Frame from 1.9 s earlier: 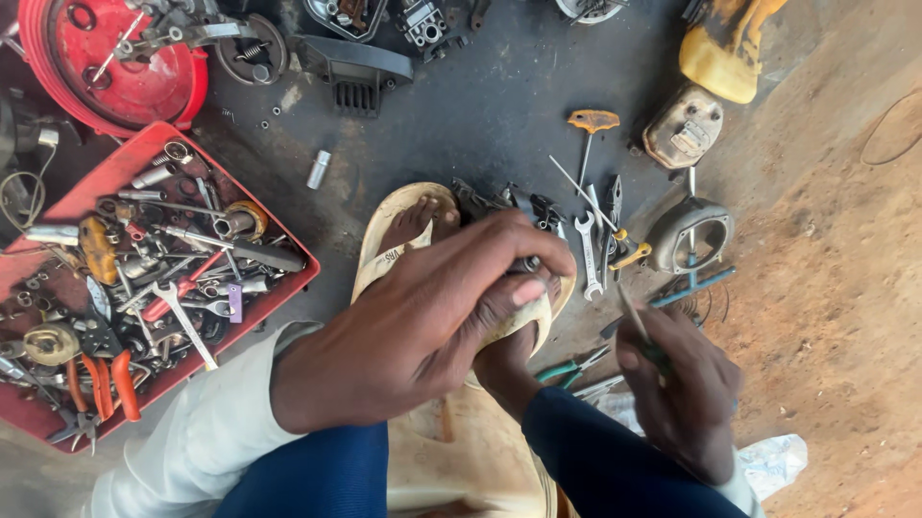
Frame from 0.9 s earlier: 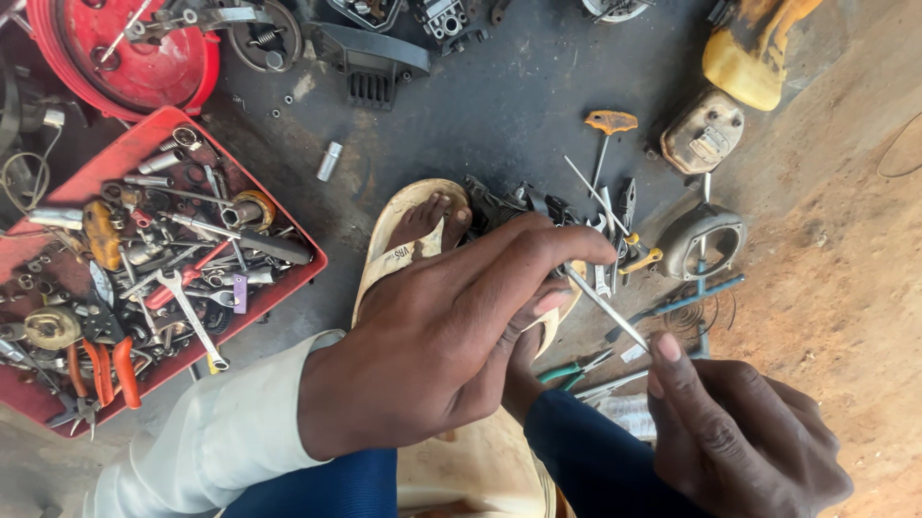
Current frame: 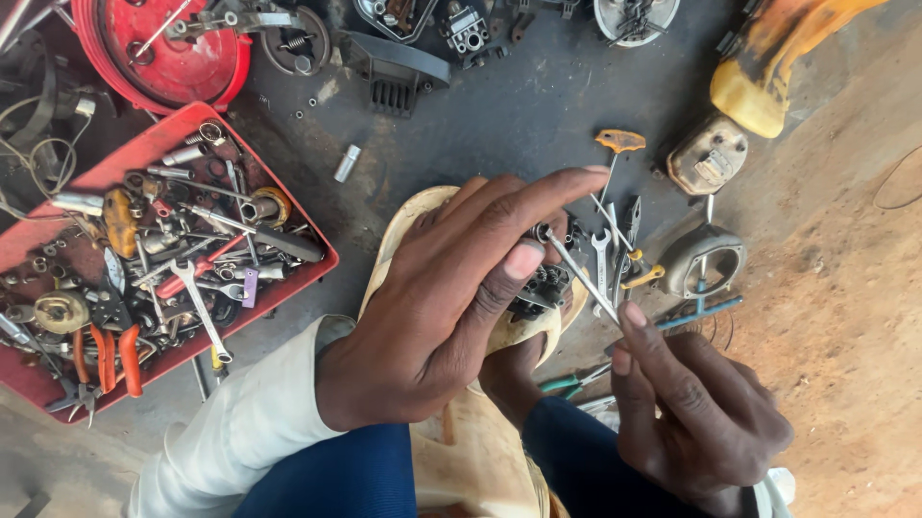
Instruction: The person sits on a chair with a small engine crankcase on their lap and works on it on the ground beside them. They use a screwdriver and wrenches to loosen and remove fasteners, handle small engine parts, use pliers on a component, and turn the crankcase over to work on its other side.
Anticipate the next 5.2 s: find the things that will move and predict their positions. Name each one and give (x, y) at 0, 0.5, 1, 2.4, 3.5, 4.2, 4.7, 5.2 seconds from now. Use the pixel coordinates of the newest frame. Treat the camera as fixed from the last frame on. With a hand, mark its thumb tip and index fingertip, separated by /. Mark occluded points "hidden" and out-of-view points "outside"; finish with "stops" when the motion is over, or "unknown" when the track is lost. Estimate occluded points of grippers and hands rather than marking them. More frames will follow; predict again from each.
green-handled screwdriver: (617, 319) (628, 331) (637, 336) (546, 301) (570, 316) (555, 313) (540, 309) (529, 306)
left hand: (531, 250)/(578, 190) (532, 260)/(560, 223) (537, 266)/(575, 208) (453, 230)/(486, 169) (459, 253)/(461, 214) (479, 249)/(473, 207) (477, 268)/(470, 212) (482, 272)/(467, 215)
right hand: (629, 335)/(638, 297) (635, 350)/(648, 304) (650, 369)/(658, 313) (562, 332)/(568, 290) (579, 344)/(588, 298) (557, 342)/(571, 302) (541, 340)/(555, 310) (529, 337)/(546, 306)

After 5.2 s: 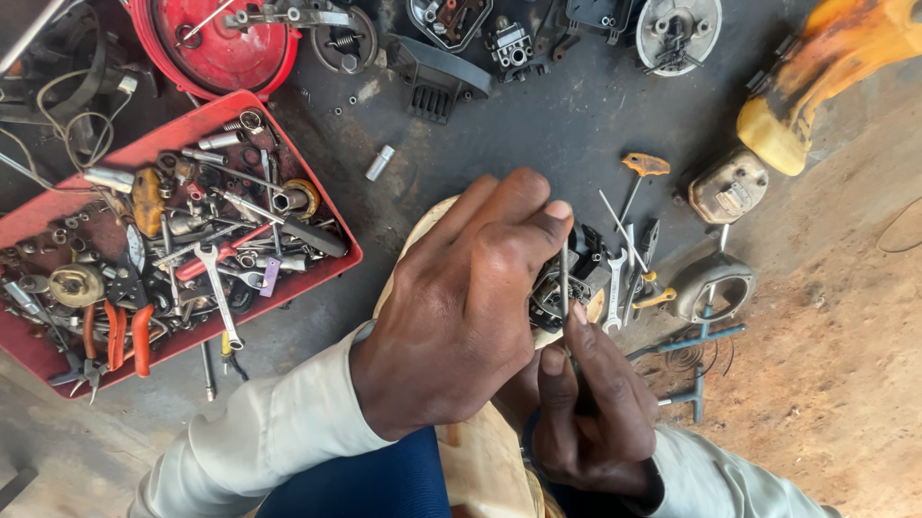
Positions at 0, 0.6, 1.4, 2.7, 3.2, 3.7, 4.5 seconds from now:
spark plug: hidden (544, 236) (597, 233) (599, 223) (590, 225) hidden hidden
green-handled screwdriver: (565, 317) (645, 331) (655, 341) (650, 345) (643, 350) (667, 358) (637, 350)
left hand: (537, 282)/(544, 230) (529, 271)/(575, 198) (570, 272)/(586, 234) (587, 246)/(584, 216) (578, 250)/(579, 218) (564, 275)/(587, 230) (585, 258)/(605, 218)
right hand: (562, 347)/(584, 319) (653, 356)/(669, 314) (665, 384)/(683, 336) (646, 355)/(664, 318) (639, 357)/(655, 320) (664, 375)/(679, 333) (633, 361)/(650, 321)

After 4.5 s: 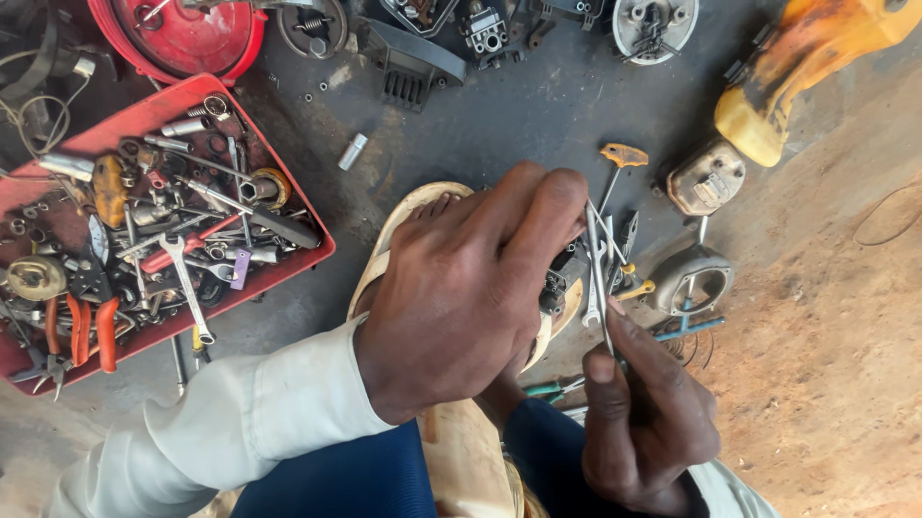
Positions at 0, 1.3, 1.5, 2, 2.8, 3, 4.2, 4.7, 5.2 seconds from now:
spark plug: hidden (365, 152) (281, 124) (325, 124) (334, 130) stops
green-handled screwdriver: (608, 342) (652, 276) (652, 289) (601, 289) (594, 254) (598, 251) stops
small engine crankcase: (555, 273) (555, 273) (555, 273) (555, 273) (555, 273) (555, 273) (612, 244) (608, 240) (570, 252)
left hand: (549, 246)/(566, 202) (390, 153)/(369, 125) (310, 115)/(295, 102) (351, 112)/(341, 100) (406, 185)/(399, 160) (477, 279)/(486, 237) (515, 287)/(578, 270) (500, 292)/(562, 261) (489, 311)/(551, 285)
right hand: (604, 353)/(621, 313) (644, 304)/(655, 273) (640, 285)/(643, 264) (593, 287)/(598, 269) (592, 273)/(603, 250) (592, 273)/(609, 251) (523, 310)/(553, 299) (524, 313)/(536, 297) (511, 339)/(518, 324)

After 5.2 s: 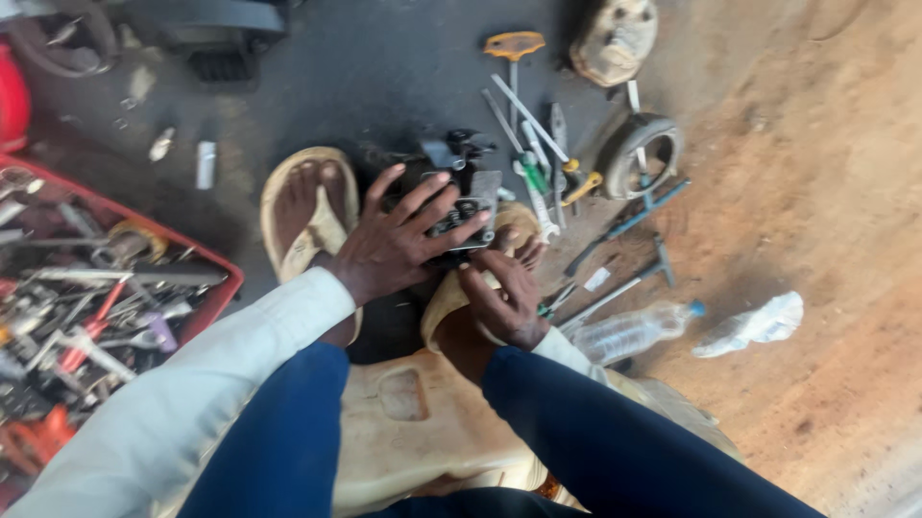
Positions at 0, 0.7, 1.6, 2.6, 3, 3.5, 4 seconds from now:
small engine crankcase: (449, 193) (427, 183) (436, 181) (458, 187) stops
left hand: (436, 264)/(481, 218) (443, 215)/(469, 199) (421, 247)/(465, 207) (465, 242)/(496, 207) (472, 250)/(499, 210) stops
right hand: (469, 284)/(465, 269) (435, 286)/(420, 251) (459, 281)/(446, 257) (479, 277)/(467, 257) (473, 283)/(462, 266) stops

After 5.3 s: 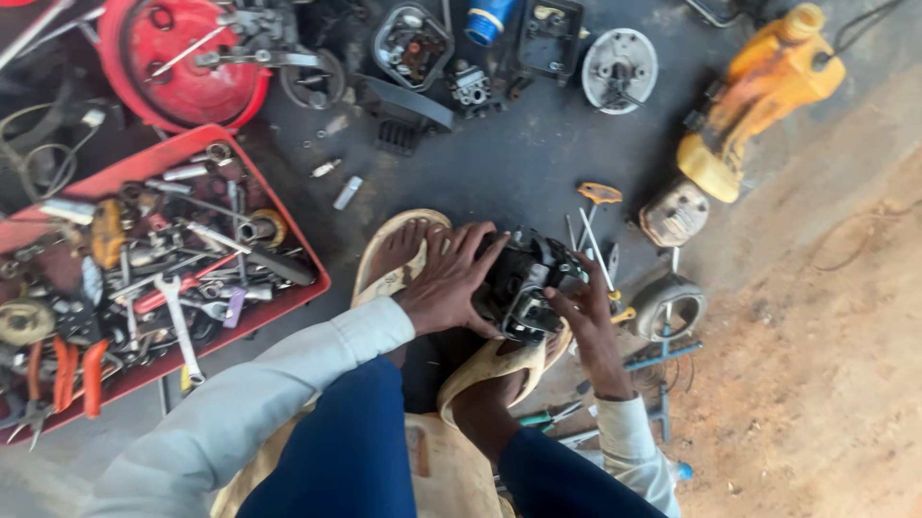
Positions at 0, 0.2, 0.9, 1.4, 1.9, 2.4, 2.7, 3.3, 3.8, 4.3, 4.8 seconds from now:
small engine crankcase: (524, 285) (521, 290) (512, 269) (511, 297) (513, 326) (504, 304) (499, 288) (502, 289) (511, 282) stops
small dark metal engine part: hidden hidden hidden hidden hidden hidden (602, 372) (551, 345) (546, 324) (535, 325) (531, 321)
left hand: (497, 342)/(506, 234) (490, 350)/(510, 255) (474, 326)/(507, 246) (461, 355)/(503, 294) (461, 360)/(500, 345) (454, 357)/(494, 308) (452, 348)/(487, 281) (457, 357)/(489, 284) (467, 349)/(498, 266) (472, 351)/(499, 267) (479, 360)/(502, 270)
right hand: (551, 295)/(575, 255) (534, 303)/(562, 263) (524, 294)/(562, 263) (580, 337)/(572, 284) (509, 121)/(520, 77) (471, 330)/(480, 310) (613, 383)/(616, 365) (549, 357)/(564, 341) (540, 328)/(556, 316) (535, 330)/(547, 318) (533, 327)/(544, 313)

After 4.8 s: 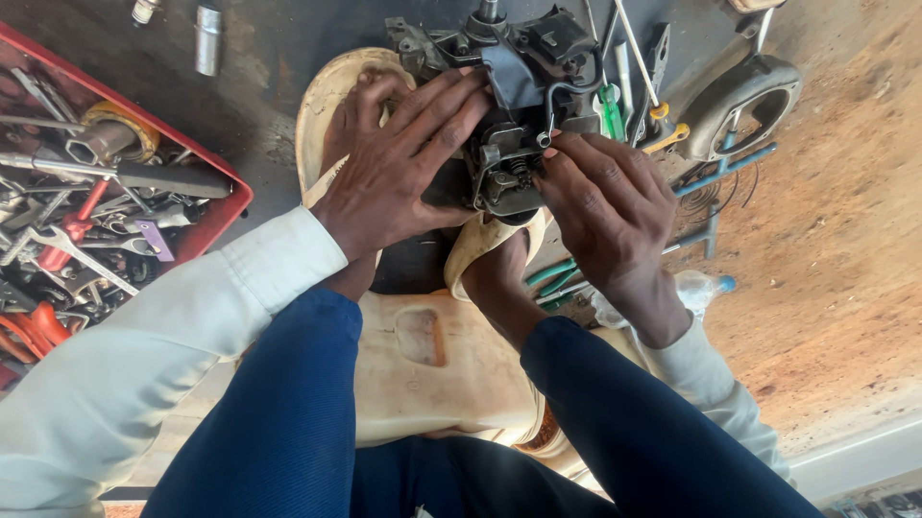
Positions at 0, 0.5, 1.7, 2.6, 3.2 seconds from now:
small dark metal engine part: (536, 170) (539, 157) (535, 127) stops
left hand: (478, 224)/(484, 93) (534, 189)/(526, 111) (535, 157)/(516, 120) stops
right hand: (541, 176)/(554, 156) (549, 162)/(551, 132) (526, 61)/(537, 29) (491, 18)/outside (625, 158)/(656, 130)

